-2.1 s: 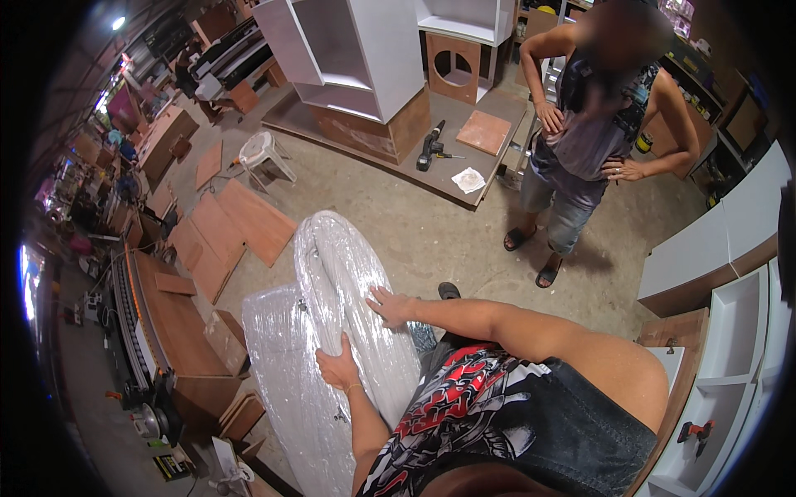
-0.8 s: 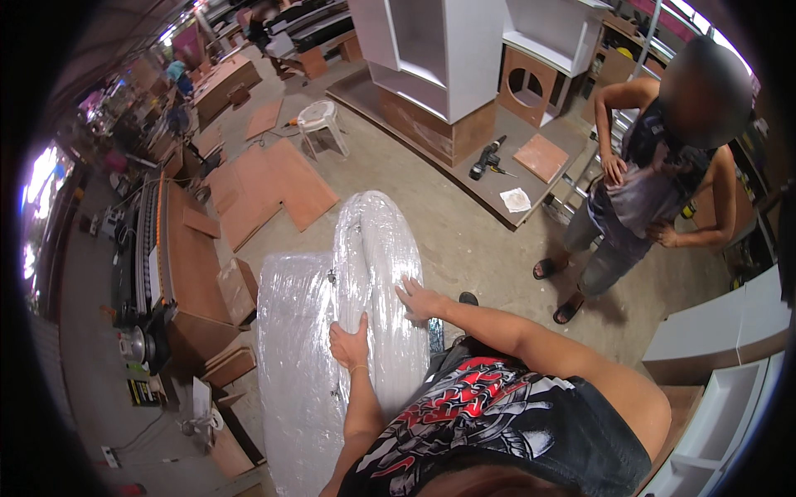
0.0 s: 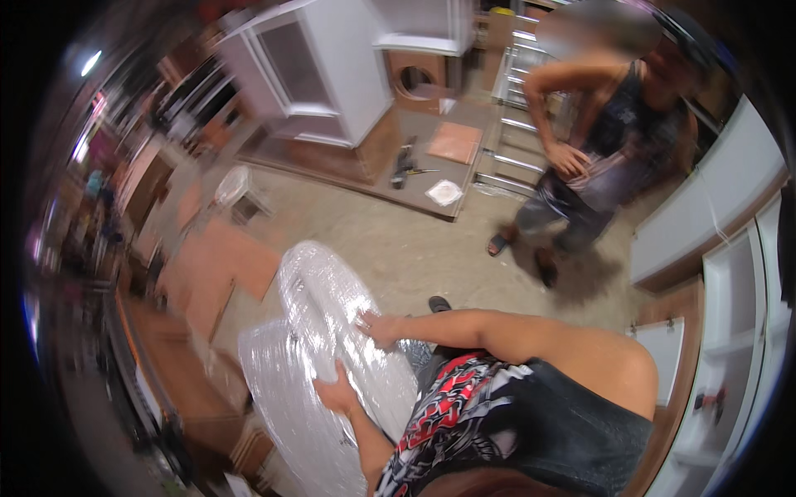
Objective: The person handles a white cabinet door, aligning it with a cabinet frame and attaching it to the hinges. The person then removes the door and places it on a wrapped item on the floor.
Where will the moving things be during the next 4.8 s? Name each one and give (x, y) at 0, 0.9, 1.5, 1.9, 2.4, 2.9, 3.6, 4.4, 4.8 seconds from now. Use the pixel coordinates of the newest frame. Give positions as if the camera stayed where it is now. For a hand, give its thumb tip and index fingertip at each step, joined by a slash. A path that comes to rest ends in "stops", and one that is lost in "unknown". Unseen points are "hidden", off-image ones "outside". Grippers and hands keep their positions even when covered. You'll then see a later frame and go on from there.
white cabinet door with hinges: (321, 379) (318, 380) (316, 383) (314, 388) (307, 394) (332, 397) (333, 397) (335, 427) (335, 427)
left hand: (338, 363)/(316, 379) (319, 372)/(318, 380) (322, 372)/(315, 379) (308, 376)/(306, 385) (300, 387)/(297, 397) (324, 377)/(317, 385) (325, 379)/(318, 386) (336, 383)/(334, 400) (341, 384)/(337, 400)
right hand: (380, 345)/(356, 322) (534, 321)/(538, 326) (511, 309)/(512, 313) (513, 299)/(514, 304) (510, 272)/(512, 275) (475, 246)/(478, 249) (461, 256)/(464, 260) (437, 187)/(442, 191) (397, 190)/(402, 194)

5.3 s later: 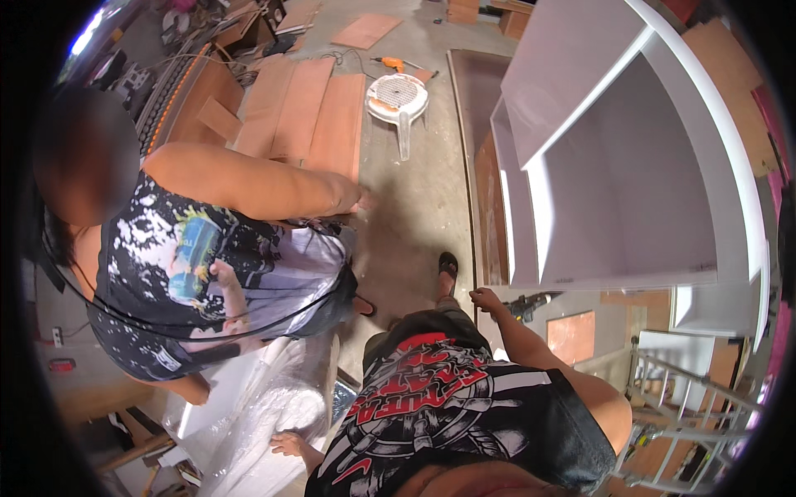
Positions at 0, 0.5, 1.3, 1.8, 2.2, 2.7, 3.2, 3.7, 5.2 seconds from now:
left hand: (277, 434)/(266, 440) (316, 428)/(309, 434) (326, 392)/(324, 413) (305, 259)/(311, 261) (267, 241)/(273, 245) (208, 191)/(211, 195) (243, 142)/(246, 145) (245, 109)/(248, 113) outside
right hand: (468, 292)/(470, 295) (459, 233)/(462, 232) (412, 195)/(416, 194) (358, 155)/(363, 156) (339, 161)/(347, 163) (319, 164)/(328, 169) (322, 149)/(331, 156) (341, 64)/(346, 69) outside

